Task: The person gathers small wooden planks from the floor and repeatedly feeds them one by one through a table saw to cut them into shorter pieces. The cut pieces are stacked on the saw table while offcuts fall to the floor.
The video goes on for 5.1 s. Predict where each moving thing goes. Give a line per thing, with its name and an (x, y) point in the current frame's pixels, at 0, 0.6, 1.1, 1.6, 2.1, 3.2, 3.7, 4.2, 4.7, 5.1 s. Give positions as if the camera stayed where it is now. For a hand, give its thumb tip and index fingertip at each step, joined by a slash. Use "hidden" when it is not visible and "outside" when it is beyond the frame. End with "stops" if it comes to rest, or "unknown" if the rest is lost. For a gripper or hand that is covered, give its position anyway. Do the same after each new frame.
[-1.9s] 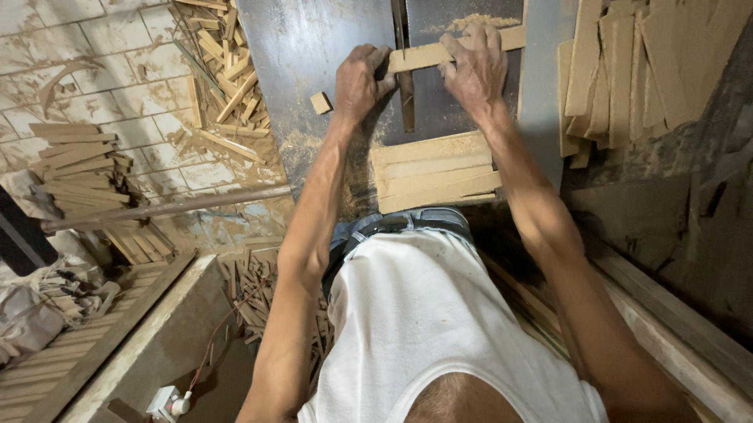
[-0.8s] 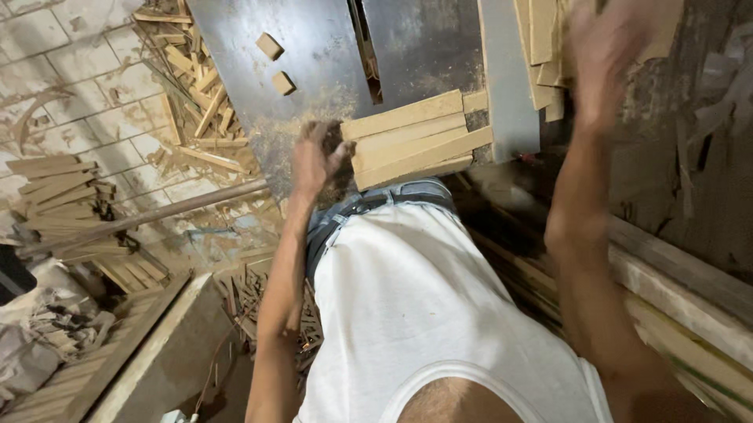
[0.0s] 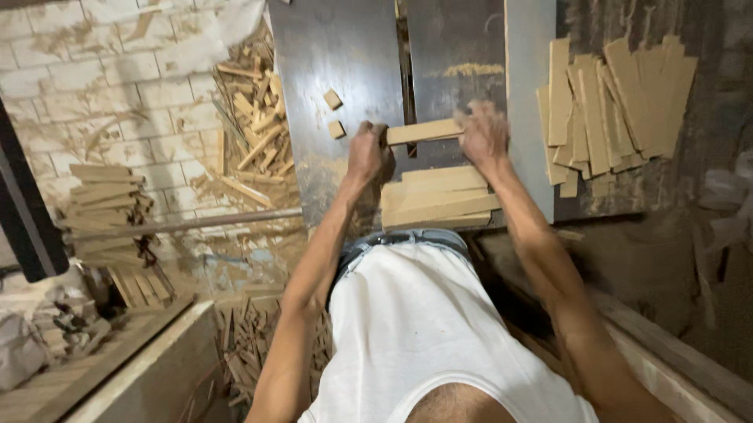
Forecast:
tan wooden plank bundle: (428, 130) (451, 123) (448, 120) (447, 106) (449, 92) (613, 106) hidden hidden hidden hidden
tan wooden plank bundle: hidden hidden hidden hidden hidden (452, 184) (445, 183) (435, 172) (429, 156) (429, 153)
small square wood offcut: hidden hidden hidden hidden (401, 95) (360, 121) stops
left hand: (388, 137)/(389, 119) (407, 134)/(408, 114) (407, 131)/(405, 107) (405, 120)/(403, 97) (403, 100)/(403, 79) (372, 175)/(370, 153) (394, 191)/(386, 176) (384, 173)/(384, 166) (378, 166)/(380, 152) (382, 152)/(383, 130)
right hand: (462, 118)/(456, 110) (433, 128)/(431, 103) (432, 123)/(426, 99) (436, 108)/(427, 92) (434, 91)/(424, 68) (607, 89)/(628, 66) (490, 184)/(484, 161) (478, 160)/(479, 153) (469, 136)/(460, 138) (456, 163)/(440, 135)

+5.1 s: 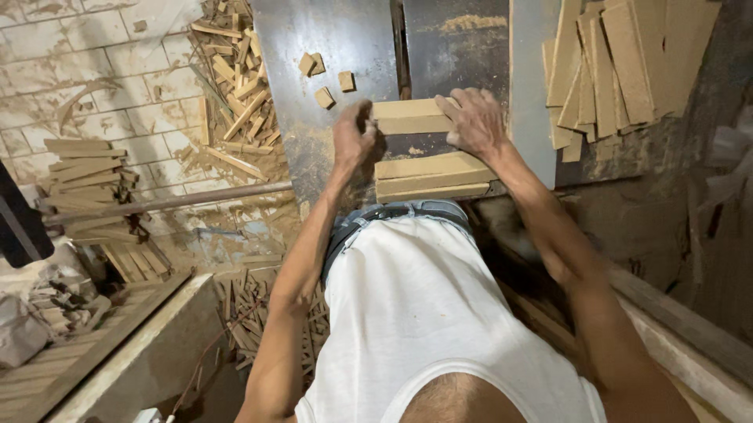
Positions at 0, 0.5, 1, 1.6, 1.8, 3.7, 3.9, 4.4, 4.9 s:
tan wooden plank bundle: (424, 115) (444, 115) (444, 116) (444, 84) (444, 75) hidden hidden hidden hidden
left hand: (373, 115)/(374, 91) (397, 127)/(399, 96) (398, 128)/(398, 104) (398, 95)/(394, 70) (397, 83)/(395, 57) (371, 186)/(365, 157) (382, 204)/(382, 161) (376, 183)/(374, 158) (380, 177)/(378, 158)
right hand: (453, 125)/(435, 95) (444, 117)/(429, 100) (442, 125)/(433, 100) (436, 81)/(425, 64) (436, 74)/(424, 55) unknown

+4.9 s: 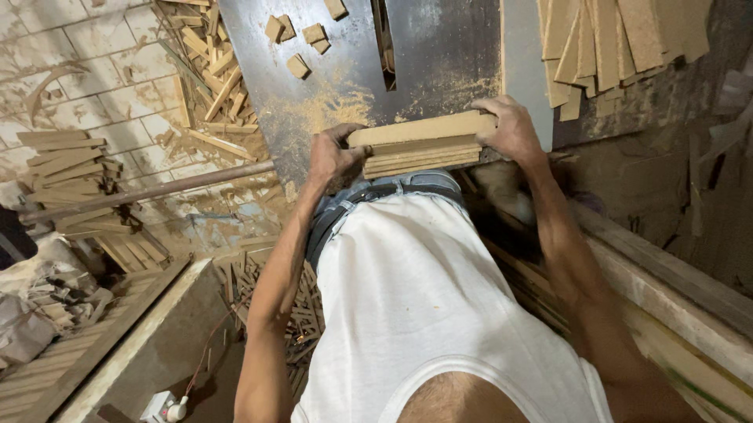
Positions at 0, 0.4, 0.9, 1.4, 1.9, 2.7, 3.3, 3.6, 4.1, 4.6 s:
tan wooden plank bundle: (420, 129) (409, 128) (415, 132) (416, 85) (421, 95) (437, 76) (426, 76) (433, 73) (432, 37) (430, 19)
left hand: (368, 150)/(364, 129) (349, 146)/(349, 130) (362, 143)/(360, 142) (359, 93)/(359, 91) (385, 107)/(378, 95) (382, 96)/(384, 69) (363, 90)/(364, 80) (380, 91)/(375, 66) (379, 55)/(372, 27) (376, 44)/(367, 5)
right hand: (480, 135)/(472, 105) (479, 129)/(469, 107) (467, 135)/(474, 107) (464, 78)/(461, 68) (451, 90)/(445, 78) (441, 78)/(432, 52) (435, 83)/(429, 58) (433, 78)/(427, 58) (425, 36)/(422, 20) (420, 23)/(419, 2)

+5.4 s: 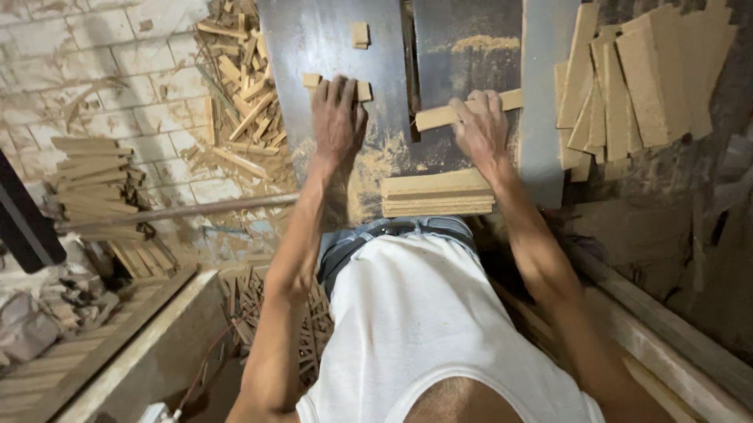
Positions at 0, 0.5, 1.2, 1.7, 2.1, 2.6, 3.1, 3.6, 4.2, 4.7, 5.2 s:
tan wooden plank bundle: (468, 109) (498, 99) (708, 73) hidden hidden hidden hidden hidden hidden hidden hidden
tan wooden plank bundle: (435, 183) (435, 183) (435, 183) (435, 183) (444, 150) (457, 131) (453, 128) (451, 102) (448, 80) (461, 68) (644, 81)
small square wood offcut: (313, 81) (277, 31) hidden hidden hidden hidden hidden hidden hidden hidden hidden
small square wood offcut: (360, 35) outside hidden hidden hidden hidden hidden hidden hidden hidden hidden
left hand: (370, 94)/(358, 69) (376, 19)/outside (278, 50)/(246, 8) (386, 185)/(386, 174) (386, 156)/(386, 144) (406, 143)/(404, 118) (402, 134)/(402, 110) (400, 107)/(401, 86) (399, 91)/(398, 69) (380, 57)/(384, 48) (349, 154)/(347, 140)
right hand: (454, 106)/(450, 91) (491, 116)/(504, 87) (691, 78)/(724, 53) (501, 177)/(509, 157) (486, 141)/(497, 115) (465, 124)/(456, 104) (449, 126)/(446, 103) (447, 95)/(441, 74) (446, 83)/(444, 62) (449, 66)/(444, 47) (610, 79)/(644, 60)

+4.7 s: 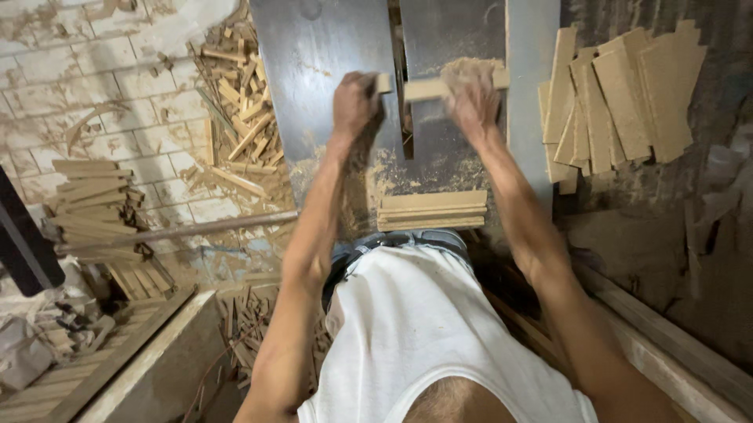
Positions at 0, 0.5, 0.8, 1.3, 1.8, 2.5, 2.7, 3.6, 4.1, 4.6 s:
tan wooden plank bundle: (455, 86) (631, 96) hidden hidden hidden hidden hidden hidden hidden hidden
tan wooden plank bundle: (433, 202) (433, 202) (433, 202) (433, 192) (432, 156) (446, 147) (444, 141) (443, 112) (441, 107) (442, 91)
left hand: (377, 76)/(381, 67) (348, 170)/(345, 156) (388, 204)/(385, 185) (382, 189)/(382, 183) (386, 158)/(378, 150) (399, 154)/(398, 133) (397, 143)/(399, 128) (398, 116)/(396, 94) (395, 113)/(395, 89) (392, 94)/(394, 73)
right hand: (444, 84)/(438, 66) (599, 94)/(630, 76) (620, 105)/(651, 64) (472, 186)/(475, 162) (449, 152)/(439, 136) (448, 143)/(438, 129) (443, 135)/(432, 120) (442, 102)/(432, 86) (441, 100)/(433, 86) (442, 83)/(429, 66)

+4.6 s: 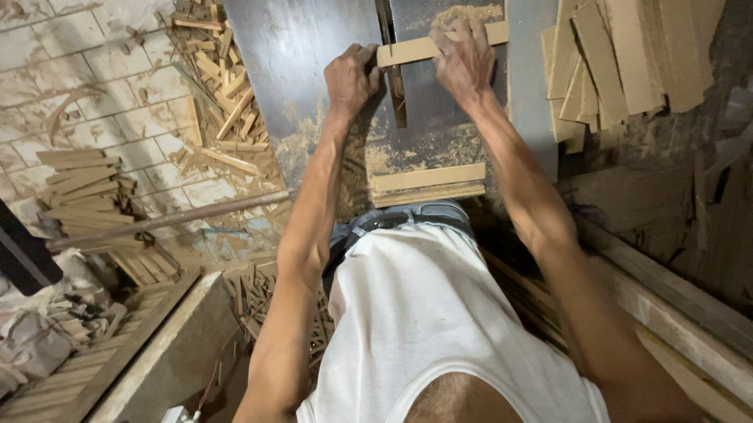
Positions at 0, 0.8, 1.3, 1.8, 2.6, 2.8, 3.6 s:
tan wooden plank bundle: (438, 46) (537, 69) (695, 34) (646, 66) hidden hidden hidden
tan wooden plank bundle: (427, 177) (427, 177) (427, 177) (427, 177) (422, 140) (422, 134) (427, 132)
small square wood offcut: (382, 55) (259, 73) stops
left hand: (383, 53)/(383, 29) (295, 126)/(284, 115) (313, 170)/(307, 156) (359, 181)/(354, 158) (369, 148)/(368, 135) (377, 126)/(373, 118) (380, 146)/(378, 135)
right hand: (437, 36)/(422, 17) (538, 78)/(547, 84) (693, 12)/(687, 32) unknown

